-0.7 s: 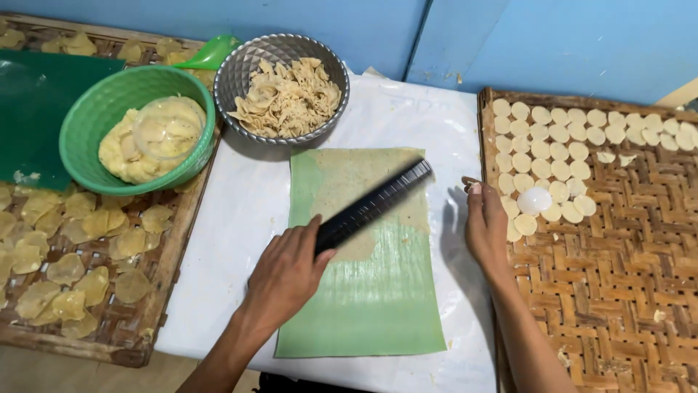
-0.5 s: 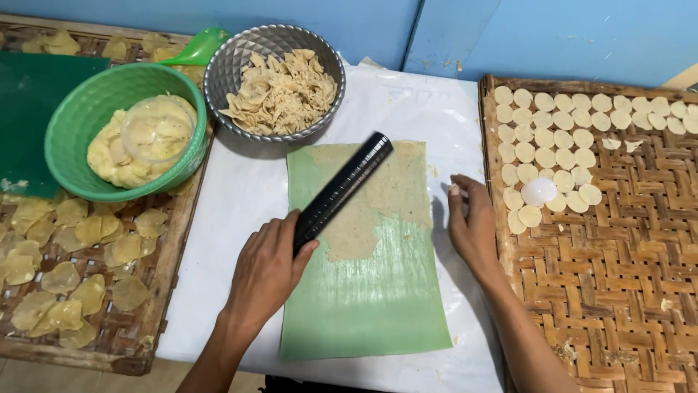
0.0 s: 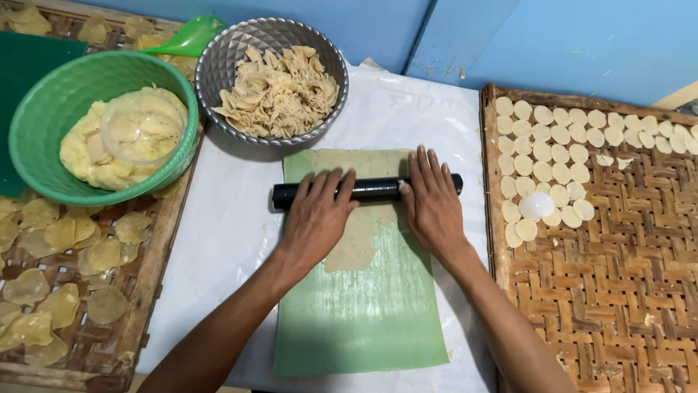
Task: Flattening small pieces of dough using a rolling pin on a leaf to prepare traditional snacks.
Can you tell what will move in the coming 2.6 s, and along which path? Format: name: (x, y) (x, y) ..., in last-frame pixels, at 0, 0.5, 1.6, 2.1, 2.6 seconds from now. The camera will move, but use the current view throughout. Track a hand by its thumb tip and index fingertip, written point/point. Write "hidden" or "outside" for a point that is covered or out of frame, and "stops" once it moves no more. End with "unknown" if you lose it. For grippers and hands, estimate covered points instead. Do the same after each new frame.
black rolling pin: (368, 190) (366, 169) (350, 154) (362, 146) (357, 145)
green leaf with flattened dough: (359, 262) (359, 262) (394, 271) stops
left hand: (354, 202)/(352, 172) (363, 174)/(344, 140) (335, 181)/(322, 141) (328, 155)/(318, 138) (332, 170)/(310, 146)
right hand: (402, 183)/(410, 154) (392, 143)/(391, 131) (383, 113)/(391, 89) (447, 137)/(462, 133) (441, 142)/(438, 144)

